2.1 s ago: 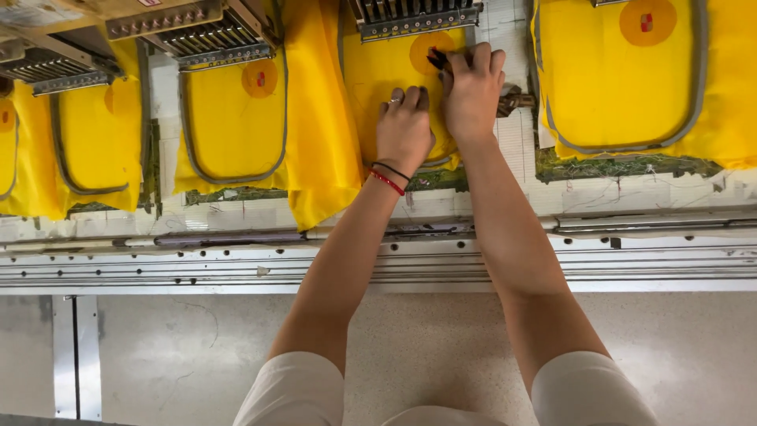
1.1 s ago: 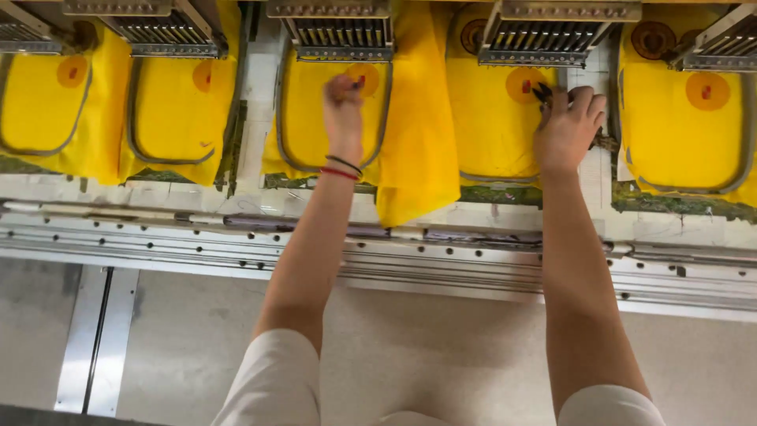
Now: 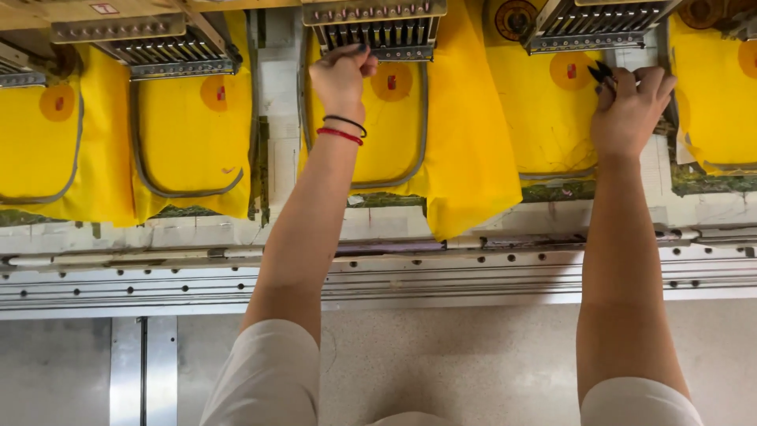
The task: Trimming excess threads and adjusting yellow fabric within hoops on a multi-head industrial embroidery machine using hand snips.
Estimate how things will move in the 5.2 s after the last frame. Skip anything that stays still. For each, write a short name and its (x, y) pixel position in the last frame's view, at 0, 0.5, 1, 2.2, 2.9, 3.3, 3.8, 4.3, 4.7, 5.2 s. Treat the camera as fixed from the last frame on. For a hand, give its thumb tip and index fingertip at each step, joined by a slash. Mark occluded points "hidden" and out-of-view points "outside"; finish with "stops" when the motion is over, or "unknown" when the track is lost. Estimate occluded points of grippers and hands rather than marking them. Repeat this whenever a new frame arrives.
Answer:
black thread snips: (607, 79) (484, 126) (402, 107) (380, 224) (375, 221) (326, 223) (258, 116) (266, 109) stops
left hand: (364, 51)/(365, 45) (378, 110)/(372, 105) (368, 93)/(366, 96) (199, 123)/(188, 113) (215, 88)/(231, 90) (209, 91)/(214, 86) (208, 95)/(213, 88) (195, 107)/(199, 104) (160, 63)/(170, 63) (210, 109)/(221, 94)
right hand: (616, 88)/(618, 74) (475, 130)/(485, 115) (402, 111)/(406, 101) (381, 228)/(385, 209) (375, 230)/(380, 213) (324, 217)/(312, 198) (253, 114)/(254, 79) (264, 111)/(260, 81) stops

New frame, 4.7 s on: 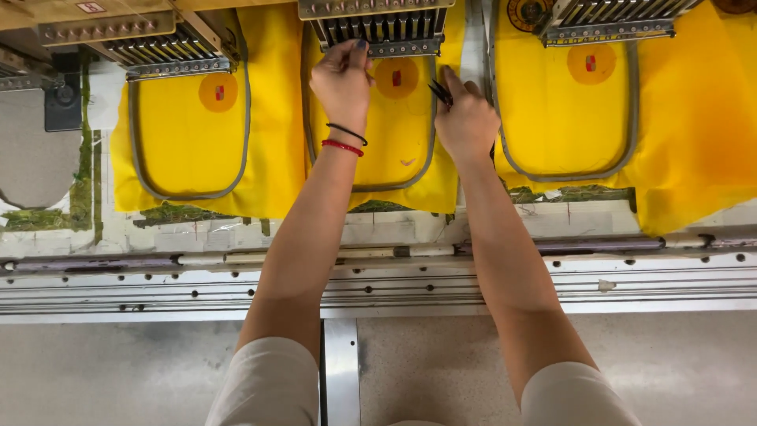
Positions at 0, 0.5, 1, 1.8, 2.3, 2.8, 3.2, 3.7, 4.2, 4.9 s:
black thread snips: (445, 96) (444, 95) (436, 89) (412, 98) (425, 89) stops
left hand: (360, 46)/(368, 46) (385, 97)/(404, 80) (372, 80)/(379, 77) (377, 84)/(385, 83) (408, 90)/(410, 91) (396, 94)/(408, 93) (373, 245)/(389, 246) (379, 95)/(375, 86) (391, 78)/(394, 78) (375, 45)/(381, 38)
right hand: (447, 98)/(446, 66) (445, 101)/(446, 65) (431, 92)/(437, 70) (413, 89)/(410, 89) (430, 84)/(427, 81) (424, 85)/(428, 79) stops

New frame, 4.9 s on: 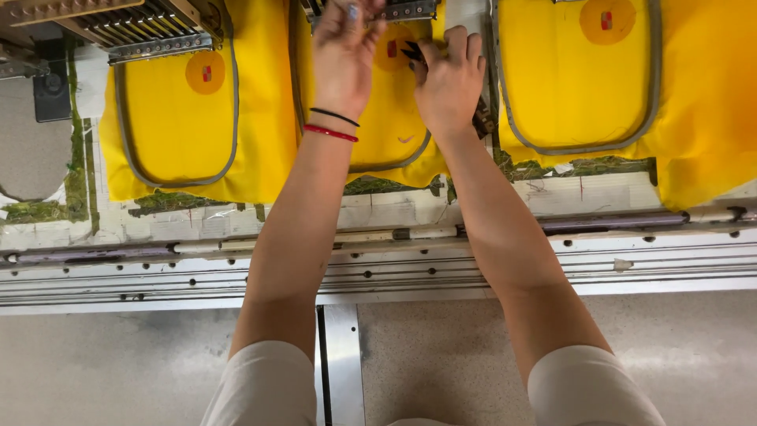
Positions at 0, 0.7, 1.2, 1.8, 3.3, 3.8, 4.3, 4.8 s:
black thread snips: (421, 58) (423, 66) (447, 174) (450, 168) (469, 161) (377, 189) (287, 216) (198, 243)
left hand: (357, 11)/(363, 2) (200, 90)/(177, 88) (218, 63)/(231, 57) (158, 39)/(170, 39) (137, 212)/(161, 194) outside outside outside
right hand: (418, 58)/(423, 45) (427, 63)/(422, 49) (443, 173)/(451, 158) (446, 163)/(453, 149) (463, 158)/(470, 147) unknown

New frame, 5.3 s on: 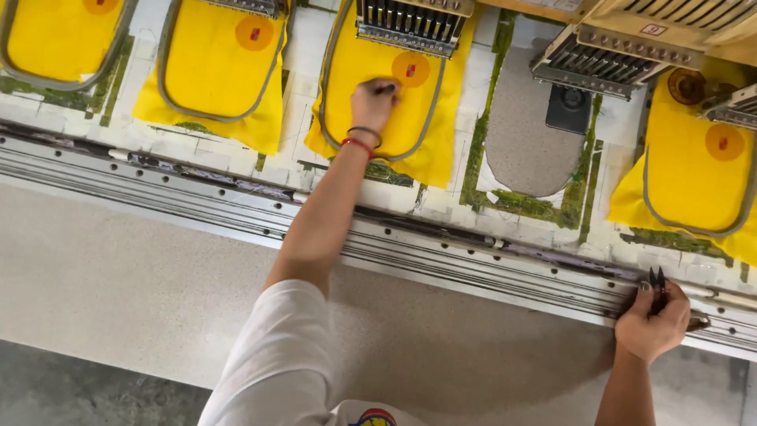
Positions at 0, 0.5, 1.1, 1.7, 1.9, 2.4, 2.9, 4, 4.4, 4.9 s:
black thread snips: (658, 290) (656, 290) (658, 287) (564, 228) (451, 124) (421, 89) (443, 104) (466, 100) (441, 72) (437, 156)
left hand: (391, 88)/(401, 85) (369, 52)/(371, 47) (401, 52)/(382, 43) (397, 86)/(397, 85) (390, 82)/(390, 77) (387, 82)/(390, 82) (408, 91)/(409, 92) (402, 50)/(406, 61) (394, 50)/(394, 59) (296, 97)/(298, 84)
right hand: (652, 287)/(669, 282) (651, 289)/(668, 283) (652, 286)/(669, 282) (558, 223)/(569, 212) (447, 127)/(457, 112) (420, 89)/(423, 82) (433, 102)/(443, 98) (455, 97)/(465, 84) (441, 73)/(445, 58) (434, 153)/(438, 142)

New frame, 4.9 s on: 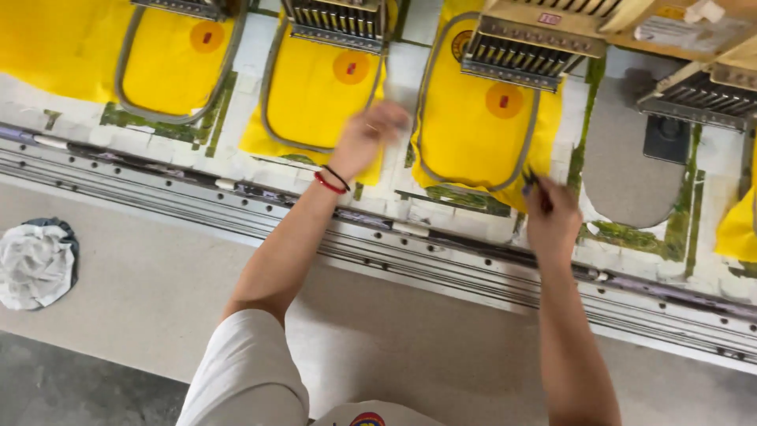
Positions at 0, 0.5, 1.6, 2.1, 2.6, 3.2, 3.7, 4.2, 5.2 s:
black thread snips: (538, 191) (514, 208) (519, 208) (516, 209) (373, 101) (360, 80) (357, 81) (357, 80) (350, 83)
left hand: (397, 134)/(402, 122) (344, 69)/(335, 56) (329, 81)/(339, 73) (343, 75)/(339, 65) (341, 71)/(337, 72) (338, 83)/(332, 82) (343, 114)/(334, 82) (345, 123)/(337, 91) (350, 134)/(342, 99)
right hand: (534, 187)/(539, 177) (512, 212)/(522, 199) (515, 207)/(528, 198) (515, 210)/(527, 198) (372, 107)/(371, 89) (361, 81)/(360, 75) (358, 84)/(356, 71) (357, 79)/(355, 71) (352, 86)/(346, 73)

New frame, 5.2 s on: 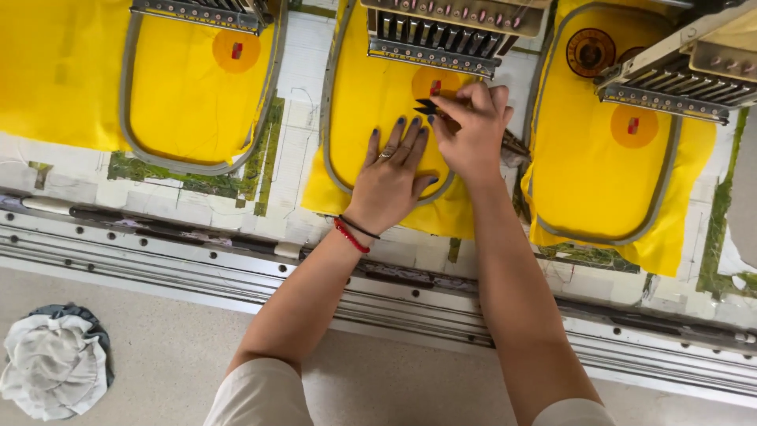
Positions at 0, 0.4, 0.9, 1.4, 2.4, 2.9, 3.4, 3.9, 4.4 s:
left hand: (436, 176)/(427, 131) (435, 177)/(426, 131) (434, 177)/(427, 135) (429, 178)/(427, 144) (210, 68)/(219, 68) (216, 61)/(212, 52) (200, 81)/(206, 67) (226, 55)/(226, 60) (194, 73)/(201, 71)

